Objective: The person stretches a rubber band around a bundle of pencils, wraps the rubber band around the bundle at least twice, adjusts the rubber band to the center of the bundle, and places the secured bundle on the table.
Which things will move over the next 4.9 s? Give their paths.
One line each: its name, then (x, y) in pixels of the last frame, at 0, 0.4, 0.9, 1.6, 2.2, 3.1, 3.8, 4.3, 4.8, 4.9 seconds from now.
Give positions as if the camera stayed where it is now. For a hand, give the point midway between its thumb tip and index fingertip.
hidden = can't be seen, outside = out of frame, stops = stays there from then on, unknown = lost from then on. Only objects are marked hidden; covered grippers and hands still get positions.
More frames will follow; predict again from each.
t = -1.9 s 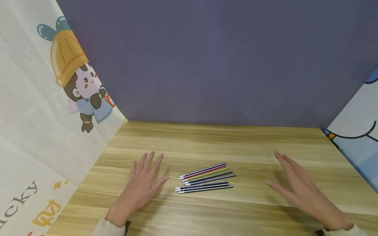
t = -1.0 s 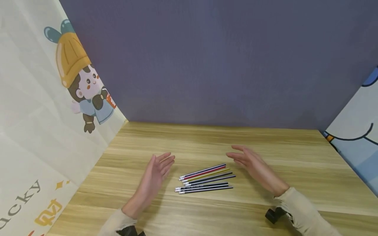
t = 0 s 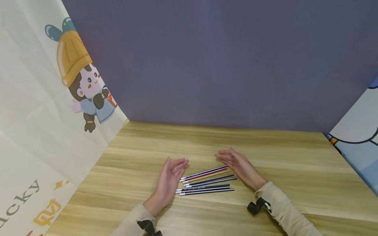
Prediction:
bundle of pencils: (206, 181) (206, 182) (206, 183) (207, 186) (208, 187) (209, 188) (209, 192) (212, 184) stops
left hand: (177, 160) (178, 160) (180, 160) (184, 165) (184, 165) (189, 168) (187, 171) (192, 163) (191, 164) (188, 163)
right hand: (227, 151) (226, 153) (225, 156) (229, 163) (228, 166) (228, 168) (230, 170) (234, 166) (226, 171) (228, 173)

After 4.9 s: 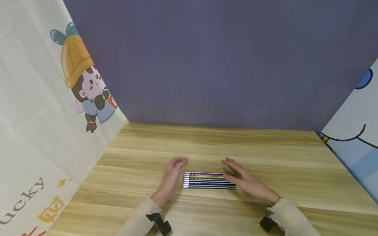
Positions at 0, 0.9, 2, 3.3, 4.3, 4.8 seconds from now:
bundle of pencils: (210, 180) (210, 180) (210, 181) (210, 184) (212, 191) (216, 192)
left hand: (187, 161) (191, 181) (194, 184) (202, 191) (214, 206) (223, 208)
right hand: (225, 170) (233, 182) (229, 184) (223, 192) (220, 182) (220, 164)

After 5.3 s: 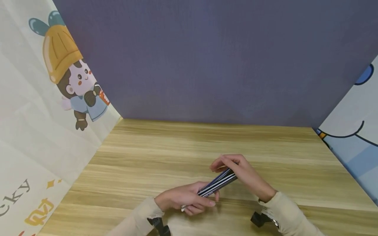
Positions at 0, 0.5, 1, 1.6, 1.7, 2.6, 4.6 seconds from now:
bundle of pencils: (210, 189) (212, 197) (212, 192) (208, 190) (208, 191) (209, 193) (185, 189)
left hand: (218, 204) (226, 215) (228, 210) (222, 205) (222, 205) (221, 207) (199, 196)
right hand: (219, 162) (219, 155) (218, 155) (214, 160) (213, 163) (213, 163) (301, 207)

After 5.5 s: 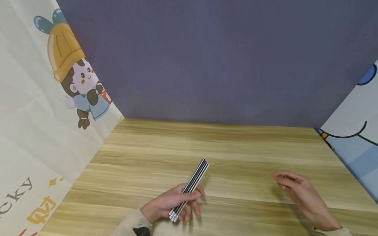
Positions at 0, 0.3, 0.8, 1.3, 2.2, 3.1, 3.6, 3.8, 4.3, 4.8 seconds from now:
bundle of pencils: (190, 189) (190, 190) (190, 190) (191, 193) (193, 199) (190, 187) stops
yellow rubber band: (278, 178) (275, 178) (264, 182) (225, 176) (212, 179) (208, 168) (210, 180) (211, 174) (214, 178) (210, 177)
left hand: (203, 197) (203, 198) (203, 199) (204, 204) (205, 213) (203, 196) (204, 202) (203, 198) (198, 199) (197, 199)
right hand: (278, 176) (282, 173) (271, 186) (227, 177) (213, 183) (216, 173) (211, 196) (213, 181) (214, 176) (208, 184)

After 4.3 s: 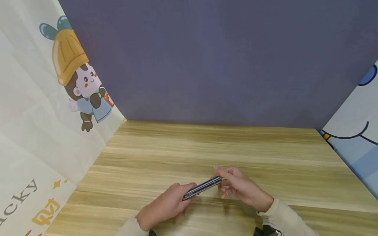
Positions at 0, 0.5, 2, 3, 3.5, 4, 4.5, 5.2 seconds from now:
bundle of pencils: (194, 192) (192, 190) (186, 187) (195, 195) (194, 195) (188, 188) (190, 192) (192, 180)
yellow rubber band: (215, 179) (211, 177) (201, 166) (214, 182) (215, 182) (206, 173) (213, 179) hidden
left hand: (200, 200) (199, 200) (200, 197) (205, 208) (199, 206) (191, 199) (194, 196) (174, 163)
right hand: (215, 177) (210, 185) (207, 192) (214, 191) (214, 182) (211, 185) (214, 178) (213, 176)

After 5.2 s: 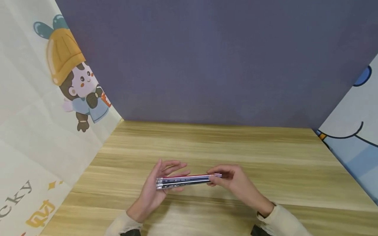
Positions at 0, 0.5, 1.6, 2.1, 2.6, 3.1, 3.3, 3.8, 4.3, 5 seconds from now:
bundle of pencils: (189, 180) (189, 181) (190, 182) (191, 182) (195, 185) (196, 188) (196, 188) (196, 191) (196, 186) (197, 186)
yellow rubber band: hidden hidden (209, 181) (208, 180) (211, 183) (211, 186) (211, 186) (212, 190) (210, 186) (209, 185)
left hand: (171, 163) (173, 166) (174, 166) (174, 167) (176, 169) (177, 171) (177, 170) (179, 173) (176, 170) (175, 172)
right hand: (210, 176) (212, 178) (211, 182) (210, 182) (205, 187) (206, 190) (206, 190) (205, 195) (210, 190) (209, 189)

